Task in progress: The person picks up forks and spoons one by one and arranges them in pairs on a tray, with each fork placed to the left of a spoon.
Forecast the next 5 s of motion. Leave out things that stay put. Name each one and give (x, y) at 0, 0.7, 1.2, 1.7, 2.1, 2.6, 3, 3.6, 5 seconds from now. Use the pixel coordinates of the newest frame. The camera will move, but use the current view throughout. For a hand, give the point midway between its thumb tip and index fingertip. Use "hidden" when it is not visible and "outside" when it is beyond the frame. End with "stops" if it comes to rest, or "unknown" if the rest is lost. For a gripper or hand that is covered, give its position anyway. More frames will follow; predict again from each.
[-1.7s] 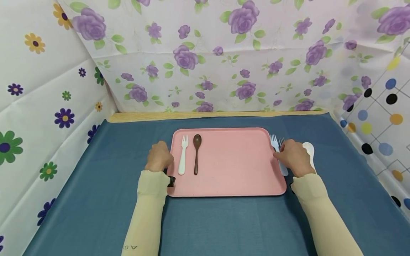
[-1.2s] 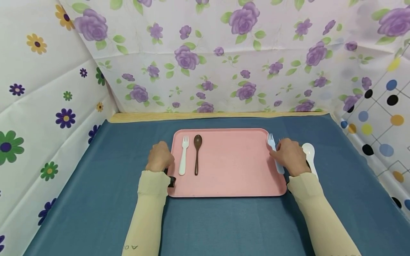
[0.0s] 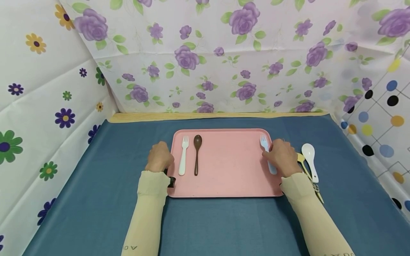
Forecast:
light blue plastic fork: (268, 154) (264, 154) (261, 153) (257, 153) (254, 153) (253, 153) (250, 152) (247, 152) (238, 153)
right hand: (263, 154) (259, 152) (256, 152) (252, 153) (249, 153) (248, 153) (245, 152) (242, 152) (234, 154)

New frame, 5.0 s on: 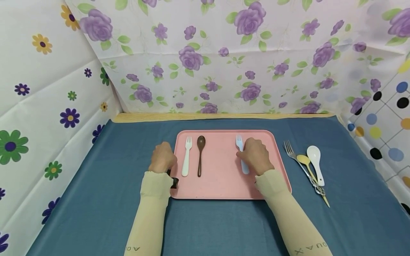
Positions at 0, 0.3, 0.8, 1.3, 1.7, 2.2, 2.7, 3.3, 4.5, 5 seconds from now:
light blue plastic fork: (242, 154) (240, 154) (234, 155) (230, 155) (228, 155) (226, 155) (223, 156) (219, 156) (214, 156) (214, 156)
right hand: (238, 155) (235, 155) (231, 155) (226, 155) (225, 155) (222, 155) (221, 155) (216, 155) (211, 155) (211, 154)

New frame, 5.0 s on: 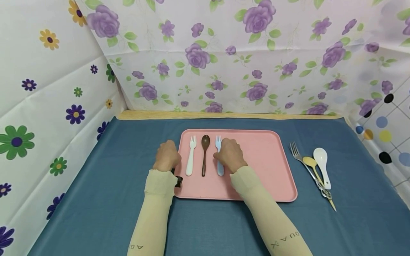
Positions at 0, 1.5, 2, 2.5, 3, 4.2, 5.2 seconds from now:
right hand: (216, 154) (217, 156) (221, 157) (226, 158) (235, 155) (254, 153) (267, 151)

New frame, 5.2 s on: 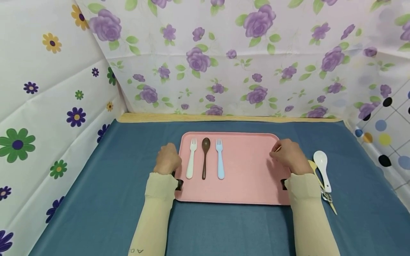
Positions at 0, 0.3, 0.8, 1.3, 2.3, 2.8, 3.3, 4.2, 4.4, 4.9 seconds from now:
metal fork with ornate handle: (322, 188) (322, 188) (322, 188) (322, 188) (322, 188) (322, 188) (315, 181) (304, 171) (303, 170) (301, 168)
right hand: (267, 153) (270, 153) (276, 153) (284, 154) (296, 159) (304, 166) unknown

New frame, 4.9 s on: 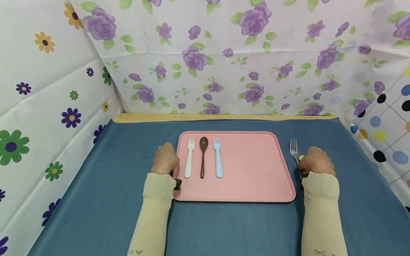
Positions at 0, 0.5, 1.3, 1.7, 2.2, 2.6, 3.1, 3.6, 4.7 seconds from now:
metal fork with ornate handle: (299, 165) (298, 165) (295, 162) (294, 161) (291, 160) (291, 160) (290, 159) (289, 156) (283, 151)
right hand: (297, 167) (296, 169) (291, 165) (290, 165) (289, 164) (288, 163) (287, 161) (284, 160) (279, 156)

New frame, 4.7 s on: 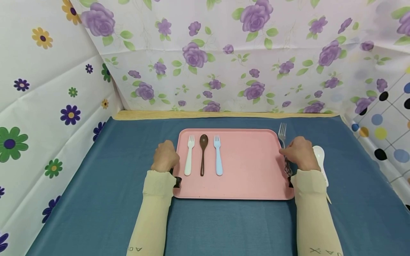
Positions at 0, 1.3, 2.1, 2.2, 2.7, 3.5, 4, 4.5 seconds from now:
metal fork with ornate handle: (284, 150) (273, 147) (263, 147) (263, 147) (261, 146) (257, 147) (254, 146) (252, 146)
right hand: (279, 154) (268, 150) (259, 151) (258, 151) (256, 151) (252, 152) stops

